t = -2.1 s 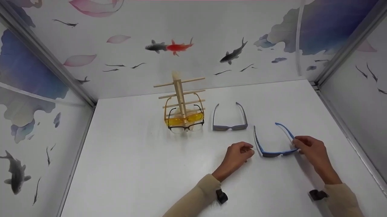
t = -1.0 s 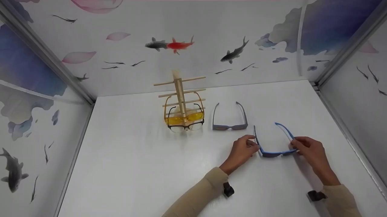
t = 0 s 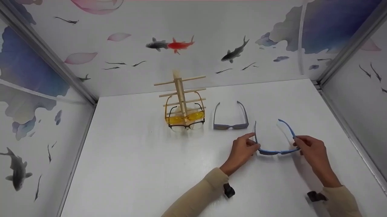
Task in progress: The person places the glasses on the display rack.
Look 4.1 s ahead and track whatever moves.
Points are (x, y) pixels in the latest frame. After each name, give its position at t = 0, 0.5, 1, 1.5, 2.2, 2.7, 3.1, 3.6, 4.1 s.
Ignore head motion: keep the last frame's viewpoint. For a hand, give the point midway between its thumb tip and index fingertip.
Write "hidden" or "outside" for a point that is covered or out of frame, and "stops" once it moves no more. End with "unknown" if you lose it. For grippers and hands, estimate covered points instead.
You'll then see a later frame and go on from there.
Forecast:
blue-framed sunglasses: (279, 153) (272, 152) (263, 151) (254, 151) (247, 151) (241, 148) (237, 147) (232, 144) (226, 143)
left hand: (260, 140) (253, 138) (244, 136) (236, 135) (228, 135) (223, 133) (219, 132) (212, 129) (206, 129)
right hand: (296, 139) (291, 139) (283, 138) (274, 138) (266, 136) (262, 134) (257, 132) (252, 128) (246, 126)

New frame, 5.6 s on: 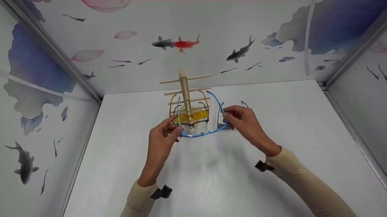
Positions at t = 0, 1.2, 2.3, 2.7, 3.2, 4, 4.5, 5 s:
blue-framed sunglasses: (204, 134) (196, 123) (190, 113) (188, 111) (187, 109) stops
left hand: (183, 122) (175, 112) (170, 103) (169, 101) (169, 99) (170, 98) (168, 99) (167, 109)
right hand: (225, 115) (216, 107) (212, 99) (209, 98) (208, 97) (208, 97) (211, 98) (223, 103)

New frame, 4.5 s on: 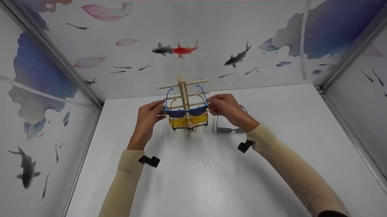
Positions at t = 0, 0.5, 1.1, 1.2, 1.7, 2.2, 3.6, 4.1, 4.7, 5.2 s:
left hand: (168, 103) (167, 114) (171, 126) (173, 128) (184, 134) (192, 135) (213, 139) (217, 138) (220, 134) (222, 132)
right hand: (210, 102) (221, 107) (231, 114) (232, 116) (238, 124) (243, 130) (254, 134) (257, 134) (258, 131) (256, 129)

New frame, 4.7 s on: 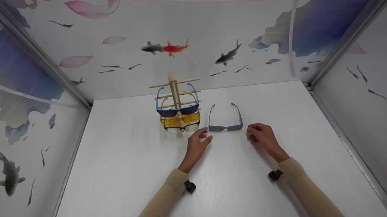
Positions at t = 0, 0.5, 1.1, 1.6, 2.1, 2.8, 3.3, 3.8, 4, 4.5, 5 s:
gray-framed sunglasses: (226, 127) (226, 127) (225, 127) (225, 127) (226, 130) (229, 138) (230, 143) (231, 141) (232, 141) (233, 139) (233, 135)
left hand: (212, 132) (214, 130) (215, 129) (216, 128) (214, 131) (214, 135) (215, 140) (215, 137) (215, 137) (215, 135) (214, 130)

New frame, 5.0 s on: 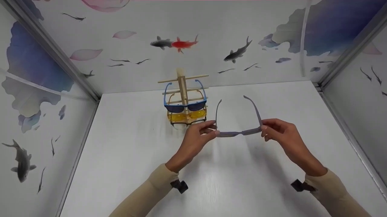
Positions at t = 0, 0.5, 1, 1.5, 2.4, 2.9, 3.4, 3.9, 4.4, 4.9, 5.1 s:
gray-framed sunglasses: (240, 133) (238, 127) (235, 123) (231, 119) (214, 107) (204, 102) (195, 99) (191, 96) (187, 93) stops
left hand: (220, 127) (217, 122) (214, 118) (208, 115) (190, 104) (179, 100) (172, 96) (168, 93) (165, 91) stops
right hand: (263, 126) (261, 120) (259, 115) (255, 112) (239, 100) (228, 94) (221, 91) (216, 88) (212, 88) stops

